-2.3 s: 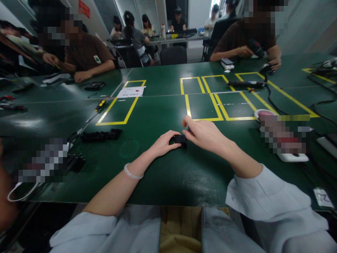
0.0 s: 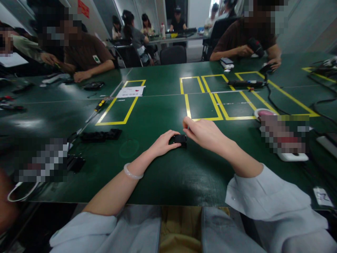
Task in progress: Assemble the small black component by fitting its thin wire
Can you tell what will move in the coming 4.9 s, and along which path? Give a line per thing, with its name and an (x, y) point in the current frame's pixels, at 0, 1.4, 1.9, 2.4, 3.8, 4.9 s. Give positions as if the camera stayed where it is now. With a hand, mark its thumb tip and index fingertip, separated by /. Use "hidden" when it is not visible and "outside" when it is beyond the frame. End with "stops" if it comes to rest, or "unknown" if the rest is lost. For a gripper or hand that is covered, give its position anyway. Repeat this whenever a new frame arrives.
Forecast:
right hand: (185, 129)/(185, 127) (186, 130)/(185, 126) (187, 131)/(184, 126) (187, 130)/(184, 125) (183, 128)/(188, 128) (172, 125)/(180, 127)

